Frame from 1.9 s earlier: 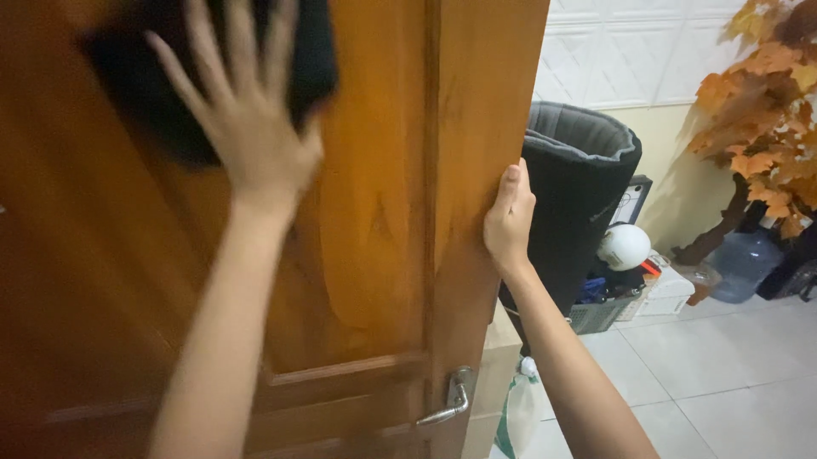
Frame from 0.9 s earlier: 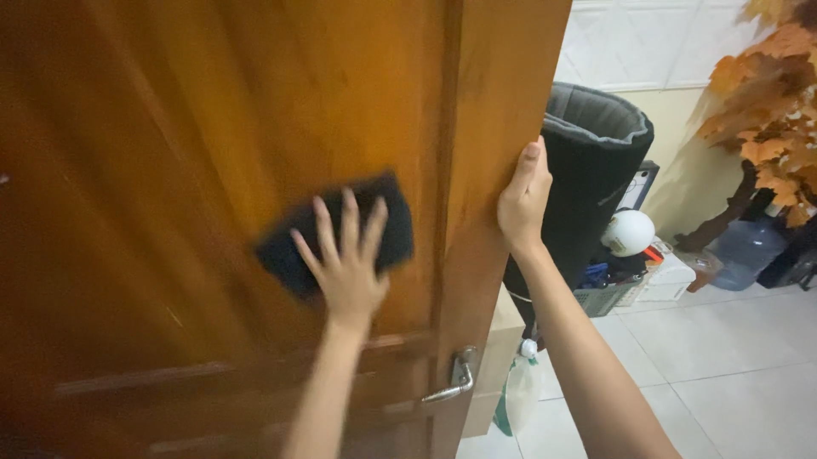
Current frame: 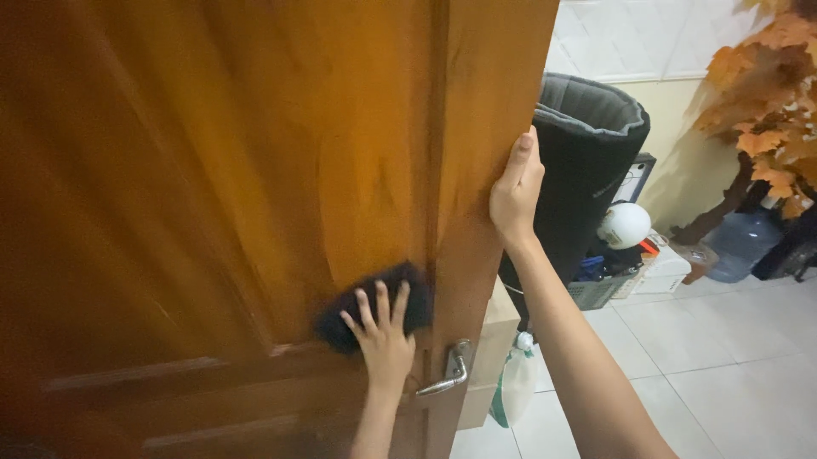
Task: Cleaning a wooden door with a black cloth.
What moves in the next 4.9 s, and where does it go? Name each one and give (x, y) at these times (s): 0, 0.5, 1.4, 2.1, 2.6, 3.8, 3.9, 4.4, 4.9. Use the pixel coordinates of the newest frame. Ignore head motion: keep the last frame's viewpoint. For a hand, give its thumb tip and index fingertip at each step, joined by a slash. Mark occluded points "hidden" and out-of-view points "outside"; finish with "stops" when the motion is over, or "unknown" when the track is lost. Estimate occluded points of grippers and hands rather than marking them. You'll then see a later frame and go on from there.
black cloth: (375, 309) (320, 95) (335, 117) (226, 90) (343, 228) outside (255, 1) (346, 203) (353, 140)
left hand: (404, 320)/(401, 276) (378, 130)/(381, 57) (391, 158)/(392, 79) (314, 113)/(273, 26) (380, 260)/(395, 200) (318, 41)/outside (323, 61)/outside (318, 223)/(400, 229) (349, 172)/(421, 151)
right hand: (527, 140)/(500, 121) (529, 140)/(503, 123) (532, 138)/(506, 117) (529, 138)/(501, 118) (527, 140)/(501, 122) (534, 135)/(506, 124) (534, 134)/(506, 123) (537, 135)/(513, 115) (547, 141)/(529, 121)

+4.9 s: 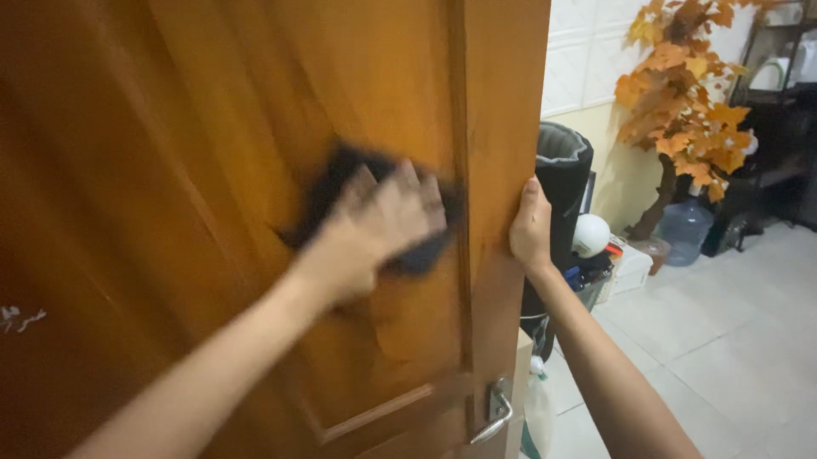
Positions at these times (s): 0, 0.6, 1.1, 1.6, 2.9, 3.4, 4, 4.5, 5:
black cloth: (375, 210) (233, 80) (337, 246) (372, 242) (447, 84) (459, 307) (346, 188) (373, 312) (381, 280)
left hand: (374, 238)/(438, 210) (310, 133)/(344, 53) (328, 279)/(399, 251) (365, 289)/(428, 246) (484, 141)/(532, 71) (479, 325)/(500, 277) (400, 210)/(389, 152) (392, 332)/(411, 280) (411, 295)/(419, 245)
right hand: (533, 182)/(509, 169) (540, 180)/(518, 165) (540, 186)/(521, 175) (545, 185)/(524, 172) (545, 184)/(510, 171) (545, 186)/(503, 177) (538, 186)/(497, 175) stops

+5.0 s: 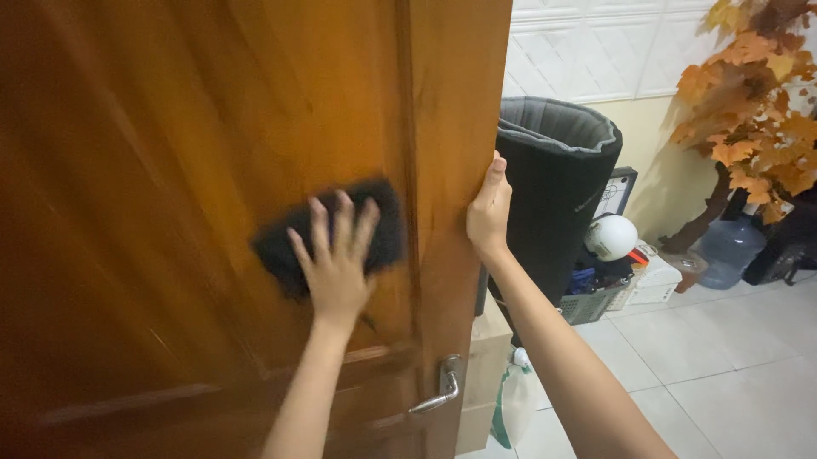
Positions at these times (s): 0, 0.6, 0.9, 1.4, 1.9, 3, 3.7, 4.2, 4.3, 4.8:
black cloth: (329, 238) (171, 104) (368, 278) (384, 349) (341, 330) (475, 174) (491, 69) (473, 294) (479, 247) (480, 250)
left hand: (365, 260)/(370, 208) (259, 160)/(233, 80) (371, 297)/(406, 260) (372, 333)/(377, 327) (319, 303)/(336, 304) (397, 377)/(412, 368) (460, 403)/(448, 401) (464, 398)/(451, 405) (466, 394)/(455, 404) (466, 382)/(454, 399)
right hand: (498, 164)/(465, 147) (495, 164)/(466, 143) (496, 162)/(465, 142) (493, 163)/(466, 145) (445, 248)/(471, 215) (470, 205)/(527, 143) (480, 103)/(484, 36) (467, 297)/(485, 259) (477, 243)/(482, 221) (468, 236)/(468, 233)

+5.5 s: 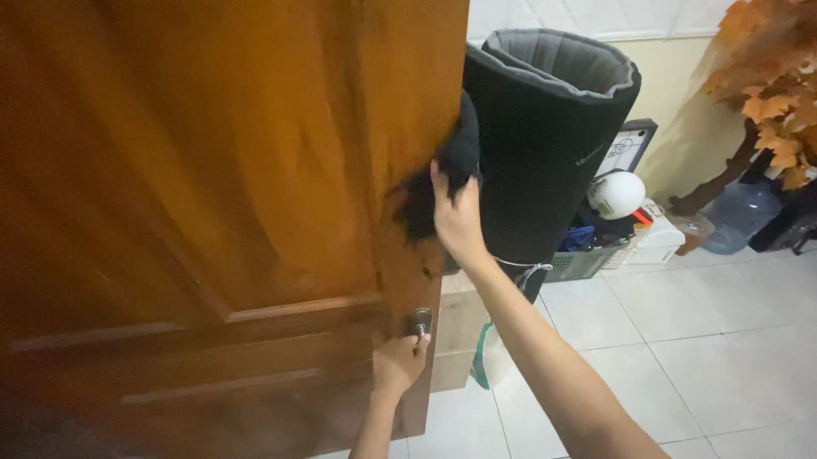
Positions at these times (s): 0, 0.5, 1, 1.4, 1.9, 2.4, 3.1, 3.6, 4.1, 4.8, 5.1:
black cloth: (443, 172) (436, 310) (412, 211) (397, 202) (276, 248) outside outside (73, 266) (124, 154) outside (258, 225)
left hand: (426, 336)/(416, 358) (419, 342)/(412, 351) (413, 345)/(406, 341) (413, 355)/(404, 344) (314, 348)/(318, 324) (159, 335)/(154, 314) (126, 344)/(118, 326) (81, 350)/(66, 330) (60, 339)/(28, 309) (150, 326)/(126, 295) (114, 345)/(85, 311)
right hand: (440, 174)/(438, 167) (449, 295)/(446, 294) (408, 245)/(378, 210) (416, 232)/(356, 200) (299, 272)/(233, 269) outside (13, 56)/outside (91, 272)/(17, 295) unknown

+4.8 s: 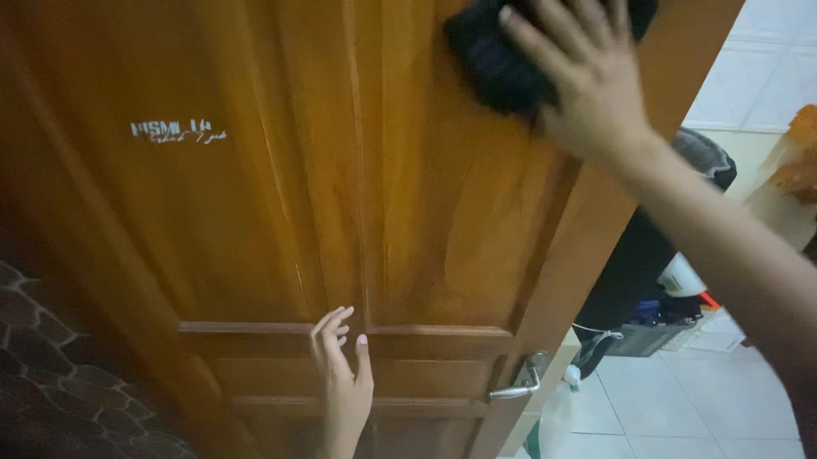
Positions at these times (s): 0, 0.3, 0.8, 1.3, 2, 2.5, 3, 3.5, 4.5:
black cloth: (536, 48) (450, 265) (366, 93) (269, 187) (207, 243) (242, 320) (252, 197) (284, 268) (14, 121)
left hand: (360, 338)/(345, 310) (341, 349)/(324, 320) (209, 368)/(193, 341) (152, 313)/(53, 275) (157, 299)/(50, 288) (154, 295)/(47, 281) (155, 299)/(47, 283) (149, 298)/(42, 285) (148, 303)/(54, 285)
right hand: (537, 98)/(494, 52) (476, 264)/(425, 268) (361, 130)/(299, 73) (303, 221)/(224, 207) (236, 263)/(159, 253) (261, 332)/(205, 308) (241, 222)/(206, 177) (291, 296)/(244, 257) (48, 145)/outside

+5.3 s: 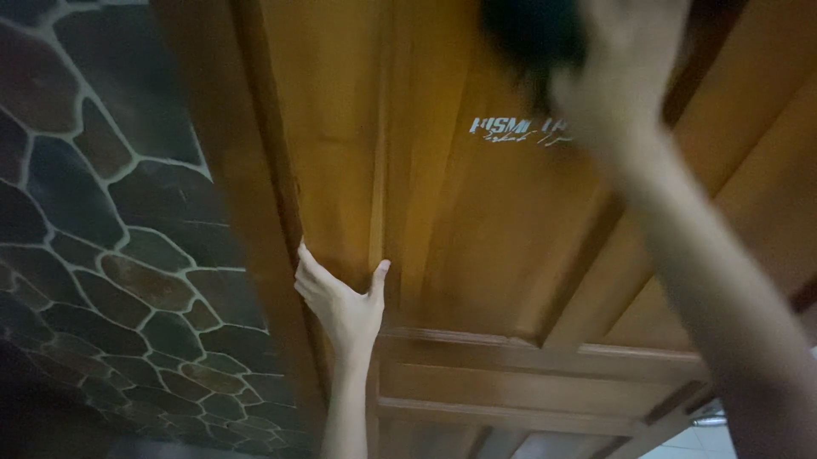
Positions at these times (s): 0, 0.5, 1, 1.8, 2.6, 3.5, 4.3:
black cloth: (466, 134) (511, 174) (482, 300) (590, 303) (691, 286) (691, 334) (536, 336)
left hand: (386, 262)/(299, 242) (386, 263)/(299, 243) (385, 254)/(295, 239) (386, 263)/(301, 251) (632, 299)/(614, 257) (592, 342)/(566, 305) (415, 346)/(383, 316)

